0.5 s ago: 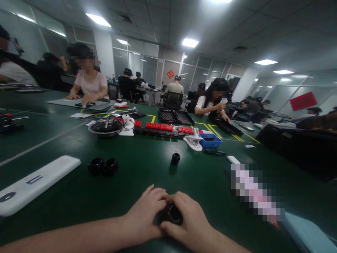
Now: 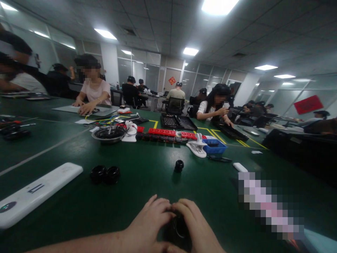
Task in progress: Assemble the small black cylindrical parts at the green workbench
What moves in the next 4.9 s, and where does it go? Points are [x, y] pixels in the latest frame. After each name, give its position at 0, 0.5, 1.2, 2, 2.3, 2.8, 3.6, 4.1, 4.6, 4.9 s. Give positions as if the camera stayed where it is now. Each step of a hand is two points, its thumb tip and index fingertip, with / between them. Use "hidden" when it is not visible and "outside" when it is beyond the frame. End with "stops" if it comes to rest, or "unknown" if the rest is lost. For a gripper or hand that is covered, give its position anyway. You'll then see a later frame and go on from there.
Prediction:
wide black ring housing: [177, 229] [168, 233] [172, 232] [177, 225] [176, 224] [177, 223] [175, 218] stops
left hand: outside/[179, 221] [170, 251]/[179, 218] [171, 252]/[180, 220] [172, 249]/[177, 225] [171, 245]/[178, 223] [171, 245]/[178, 224] [172, 235]/[175, 215] [173, 232]/[176, 213] [172, 235]/[176, 218] [173, 235]/[175, 218]
right hand: [171, 249]/[168, 210] [177, 239]/[162, 222] [181, 243]/[168, 218] [176, 243]/[173, 210] [184, 241]/[174, 210] [179, 238]/[174, 209] [177, 230]/[180, 193] [180, 229]/[181, 192] [183, 230]/[178, 203] [176, 233]/[174, 205]

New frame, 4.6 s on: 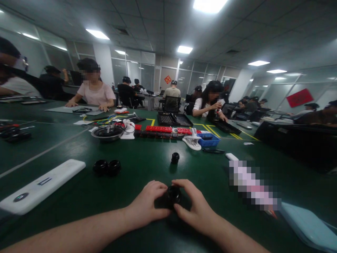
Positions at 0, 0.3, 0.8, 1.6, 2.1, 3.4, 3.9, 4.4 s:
left hand: [169, 212]/[173, 199] [170, 212]/[172, 199] [171, 209]/[171, 199] [175, 209]/[174, 200] [175, 209]/[174, 200] [174, 211]/[175, 196] [171, 203]/[171, 194] [173, 194]/[175, 188]
right hand: [178, 206]/[173, 184] [172, 208]/[170, 187] [176, 203]/[172, 183] [176, 203]/[179, 178] [181, 199]/[184, 176] [177, 206]/[177, 178] [178, 206]/[172, 182] [178, 204]/[175, 184]

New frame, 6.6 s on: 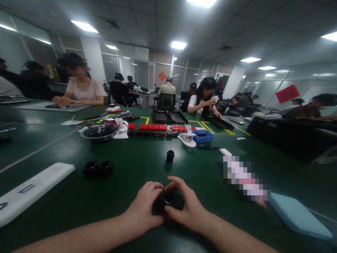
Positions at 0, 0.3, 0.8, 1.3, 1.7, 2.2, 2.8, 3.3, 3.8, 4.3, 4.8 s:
right hand: [169, 209]/[168, 179] [164, 220]/[164, 183] [164, 224]/[164, 181] [169, 220]/[164, 184] [168, 216]/[165, 184] [169, 217]/[164, 186] [168, 216]/[165, 185] [167, 219]/[164, 186] [168, 219]/[164, 185] [173, 214]/[166, 186] [168, 215]/[163, 190]

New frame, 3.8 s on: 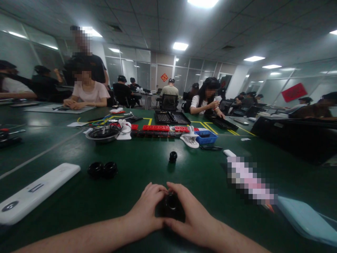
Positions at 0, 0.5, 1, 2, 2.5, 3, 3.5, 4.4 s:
right hand: [172, 221]/[167, 186] [176, 216]/[170, 187] [172, 217]/[167, 191] [171, 223]/[163, 191] [174, 220]/[169, 182] [176, 221]/[167, 188] [176, 220]/[165, 190] [172, 225]/[165, 188]

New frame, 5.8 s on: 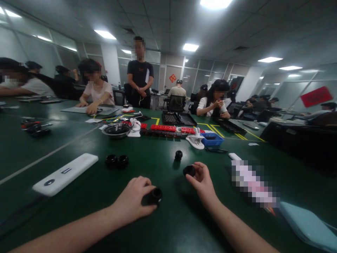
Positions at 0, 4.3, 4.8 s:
wide black ring housing: [155, 196] [99, 180] [99, 180]
small black lens barrel: [179, 155] [181, 165] [183, 173]
right hand: [188, 174]/[195, 165] [178, 164]/[178, 159] [182, 181]/[178, 173]

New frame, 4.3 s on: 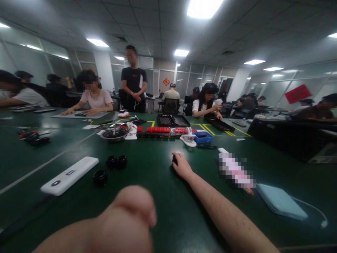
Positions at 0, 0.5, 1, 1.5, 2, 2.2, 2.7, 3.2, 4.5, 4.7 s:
small black lens barrel: [174, 160] [175, 167] [177, 176] stops
right hand: [172, 160]/[172, 155] [175, 173]/[171, 167] [175, 181]/[173, 176] [175, 182]/[172, 176] [175, 183]/[173, 176] [177, 183]/[170, 173] [177, 182]/[171, 174] [177, 183]/[171, 173] [176, 182]/[177, 178] [177, 183]/[175, 169]

